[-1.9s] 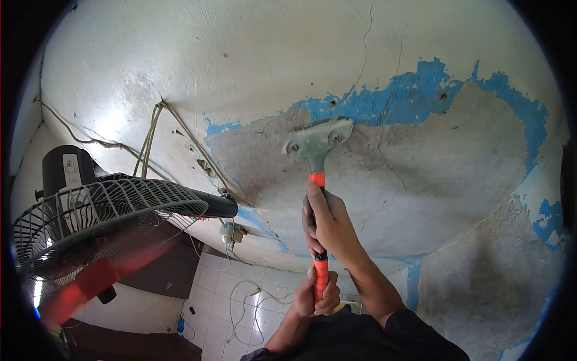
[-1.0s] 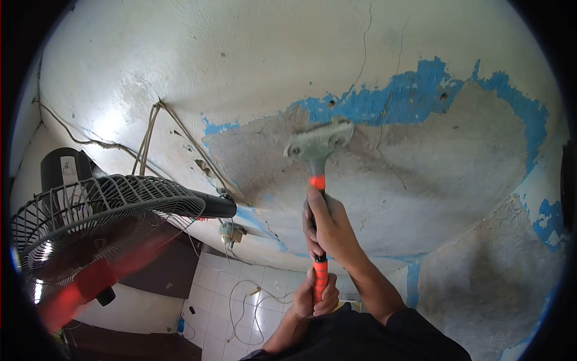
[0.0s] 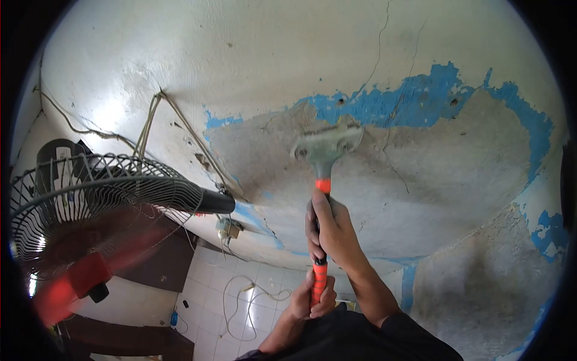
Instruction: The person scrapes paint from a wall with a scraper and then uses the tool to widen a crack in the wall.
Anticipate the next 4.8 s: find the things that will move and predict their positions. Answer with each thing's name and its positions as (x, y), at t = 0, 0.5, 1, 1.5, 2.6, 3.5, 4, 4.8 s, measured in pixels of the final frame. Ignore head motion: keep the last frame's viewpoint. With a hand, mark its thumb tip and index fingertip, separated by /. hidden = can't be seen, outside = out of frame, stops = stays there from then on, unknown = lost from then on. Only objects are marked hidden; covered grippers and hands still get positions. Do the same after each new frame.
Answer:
paint scraper with orange and black handle: (324, 186) (322, 189) (321, 186) (324, 186) (316, 189) (303, 186) (297, 176) (299, 166)
left hand: (307, 271)/(323, 297) (301, 271)/(318, 300) (298, 276)/(315, 304) (304, 275)/(322, 305) (301, 270)/(318, 295) (276, 269)/(291, 297) (251, 255)/(265, 284) (231, 242)/(242, 273)
right hand: (317, 194)/(314, 221) (313, 195)/(312, 224) (313, 193)/(309, 222) (318, 193)/(312, 220) (307, 193)/(310, 223) (291, 189)/(289, 220) (286, 179)/(275, 206) (285, 171)/(269, 193)

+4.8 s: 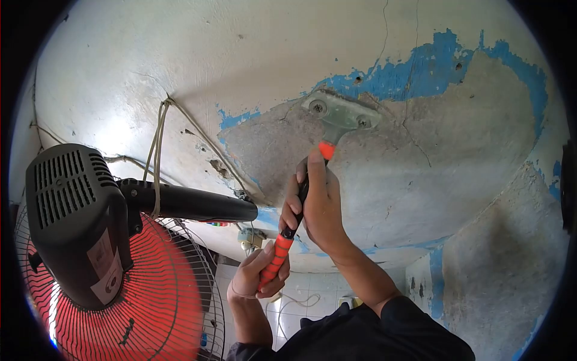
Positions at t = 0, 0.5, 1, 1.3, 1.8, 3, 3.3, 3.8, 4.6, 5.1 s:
paint scraper with orange and black handle: (326, 151) (330, 149) (316, 160) (315, 163) (342, 159) (348, 163) (351, 165) (351, 162) (346, 162) (343, 166)
left hand: (264, 244)/(279, 276) (266, 239)/(279, 272) (274, 250)/(290, 280) (281, 255)/(299, 286) (310, 259)/(328, 286) (326, 259)/(346, 288) (339, 260)/(358, 286) (341, 262)/(362, 289) (340, 258)/(362, 285) (338, 258)/(361, 286)
right hand: (315, 155)/(300, 182) (318, 152)/(304, 180) (304, 165)/(297, 191) (303, 168)/(299, 196) (347, 164)/(321, 185) (351, 175)/(333, 201) (353, 177)/(341, 204) (353, 172)/(341, 201) (346, 172)/(339, 201) (343, 176)/(338, 205)

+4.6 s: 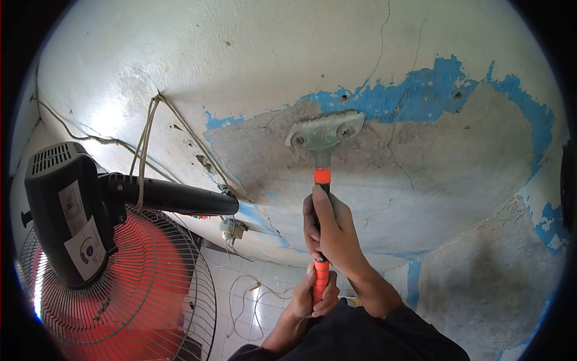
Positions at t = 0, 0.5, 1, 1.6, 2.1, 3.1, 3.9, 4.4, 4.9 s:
paint scraper with orange and black handle: (323, 177) (319, 180) (322, 179) (320, 175) (320, 177) (320, 177) (316, 180) (310, 183) (306, 176)
left hand: (307, 266)/(325, 294) (305, 265)/(324, 295) (310, 267)/(328, 296) (308, 265)/(328, 295) (308, 259)/(327, 291) (308, 257)/(328, 287) (301, 262)/(320, 291) (296, 266)/(314, 296) (287, 266)/(306, 297)
right hand: (318, 190)/(309, 215) (315, 194)/(308, 219) (316, 196)/(310, 220) (315, 190)/(309, 216) (314, 193)/(310, 217) (313, 190)/(311, 216) (311, 192)/(303, 215) (306, 192)/(297, 217) (299, 188)/(293, 215)

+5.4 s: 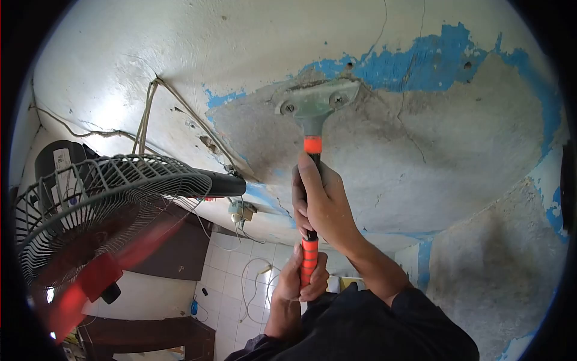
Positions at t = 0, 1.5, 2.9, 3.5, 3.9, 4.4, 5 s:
paint scraper with orange and black handle: (313, 146) (304, 137) (310, 146) (308, 146) (306, 151) (299, 141) (302, 136)
left hand: (292, 244)/(312, 278) (287, 234)/(308, 269) (290, 233)/(309, 266) (290, 233)/(309, 265) (291, 236)/(311, 268) (286, 233)/(308, 266) (295, 229)/(318, 262)
right hand: (302, 160)/(299, 188) (293, 154)/(291, 183) (297, 156)/(296, 185) (295, 161)/(295, 187) (292, 161)/(294, 186) (286, 154)/(287, 182) (291, 148)/(294, 177)

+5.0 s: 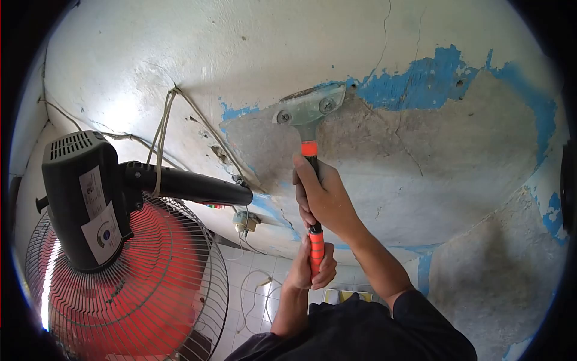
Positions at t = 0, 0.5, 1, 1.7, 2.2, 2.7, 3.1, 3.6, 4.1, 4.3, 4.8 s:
paint scraper with orange and black handle: (309, 150) (312, 165) (315, 147) (309, 150) (314, 151) (314, 166) (321, 158) (323, 172) (330, 185) (323, 170) (313, 162)
left hand: (300, 236)/(320, 267) (300, 241)/(318, 272) (298, 234)/(318, 270) (271, 232)/(284, 266) (280, 237)/(297, 269) (299, 246)/(318, 276) (314, 243)/(336, 275) (324, 246)/(347, 274) (323, 253)/(343, 275) (316, 253)/(334, 243) (298, 249)/(321, 238)
right hand: (299, 160)/(301, 186) (300, 174)/(301, 197) (303, 163)/(302, 188) (295, 157)/(290, 183) (301, 159)/(297, 187) (305, 169)/(303, 197) (313, 167)/(313, 195) (316, 177)/(318, 202) (322, 191)/(321, 212) (312, 174)/(310, 198) (297, 167)/(297, 190)

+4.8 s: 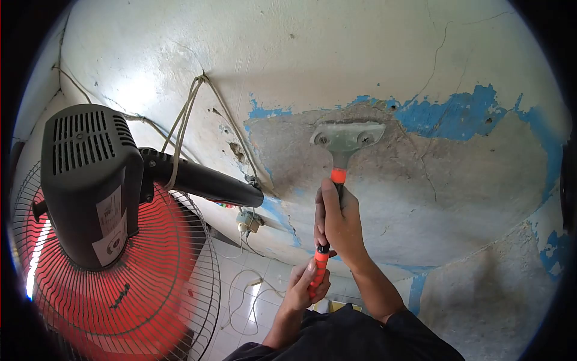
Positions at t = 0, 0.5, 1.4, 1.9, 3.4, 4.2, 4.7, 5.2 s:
paint scraper with orange and black handle: (339, 176) (336, 177) (328, 176) (321, 178) (283, 168) (293, 189) (360, 209) (408, 196)
left hand: (311, 261)/(332, 252) (306, 261)/(330, 253) (300, 259)/(322, 251) (295, 259)/(318, 251) (262, 248)/(287, 241) (273, 257)/(291, 253) (333, 264)/(342, 276) (375, 268)/(382, 280)
right hand: (326, 180)/(320, 203) (323, 183)/(318, 206) (312, 184)/(310, 208) (306, 186)/(304, 208) (269, 176)/(270, 197) (284, 196)/(280, 210) (363, 219)/(345, 224) (392, 277)/(389, 260)

